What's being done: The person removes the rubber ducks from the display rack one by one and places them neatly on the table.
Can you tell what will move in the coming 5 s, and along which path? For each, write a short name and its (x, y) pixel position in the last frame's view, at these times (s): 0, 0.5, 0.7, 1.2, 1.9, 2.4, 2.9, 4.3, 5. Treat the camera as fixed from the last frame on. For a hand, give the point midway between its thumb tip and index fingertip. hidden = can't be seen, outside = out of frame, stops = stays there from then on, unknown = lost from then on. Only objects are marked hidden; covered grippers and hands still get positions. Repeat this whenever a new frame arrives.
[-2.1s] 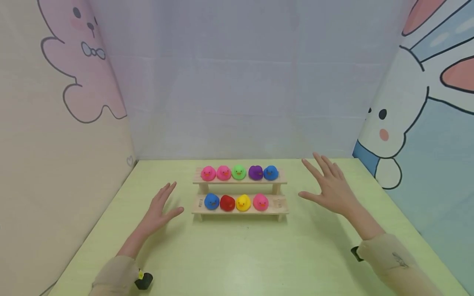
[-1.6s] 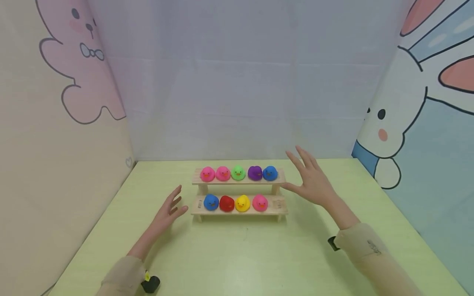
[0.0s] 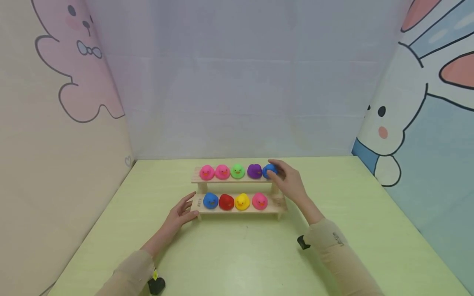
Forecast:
blue rubber duck: (270, 171) (269, 171) (270, 170) (270, 171) (278, 163) (284, 162) (289, 165) (292, 179) (292, 180)
right hand: (267, 167) (266, 169) (266, 170) (266, 170) (276, 160) (282, 159) (287, 162) (291, 178) (291, 178)

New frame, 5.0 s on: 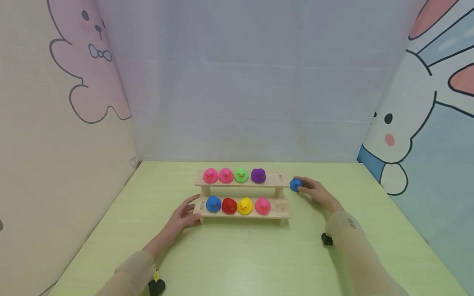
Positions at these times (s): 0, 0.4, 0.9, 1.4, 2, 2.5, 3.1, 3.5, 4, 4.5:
right hand: (295, 183) (295, 183) (297, 183) (298, 172) (274, 159) (259, 169) (258, 174) stops

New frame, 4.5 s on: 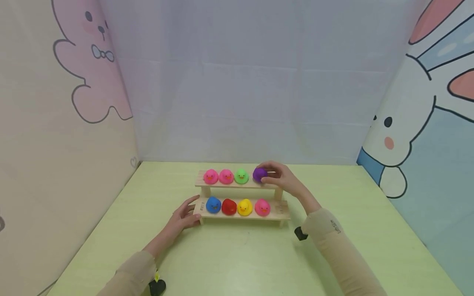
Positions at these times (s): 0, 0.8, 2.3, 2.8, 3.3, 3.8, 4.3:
purple rubber duck: (260, 175) (260, 175) (297, 162) (312, 170) (317, 184) (313, 188) (313, 188)
right hand: (258, 174) (258, 174) (295, 160) (310, 168) (316, 183) (312, 187) (312, 186)

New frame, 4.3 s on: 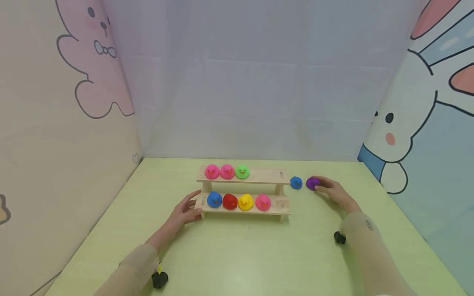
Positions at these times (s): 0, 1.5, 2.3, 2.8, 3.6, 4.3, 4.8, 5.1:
right hand: (313, 182) (313, 181) (305, 162) (282, 147) (246, 156) (239, 169) stops

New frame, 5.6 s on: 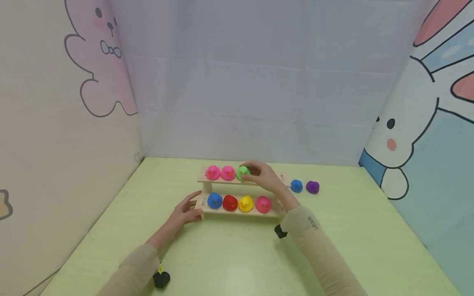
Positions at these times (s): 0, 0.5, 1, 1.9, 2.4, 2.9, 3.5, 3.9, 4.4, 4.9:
green rubber duck: (243, 173) (243, 173) (243, 173) (243, 172) (249, 168) (280, 159) (311, 166) (325, 172) (329, 185) (329, 188)
right hand: (239, 173) (239, 173) (239, 172) (239, 172) (247, 167) (279, 158) (310, 164) (324, 170) (328, 182) (329, 186)

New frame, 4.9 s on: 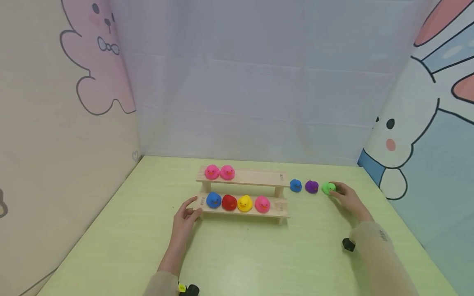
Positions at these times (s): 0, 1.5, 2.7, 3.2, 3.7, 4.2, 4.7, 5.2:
right hand: (328, 186) (329, 186) (329, 188) (328, 176) (311, 151) (271, 145) (238, 151) (225, 162)

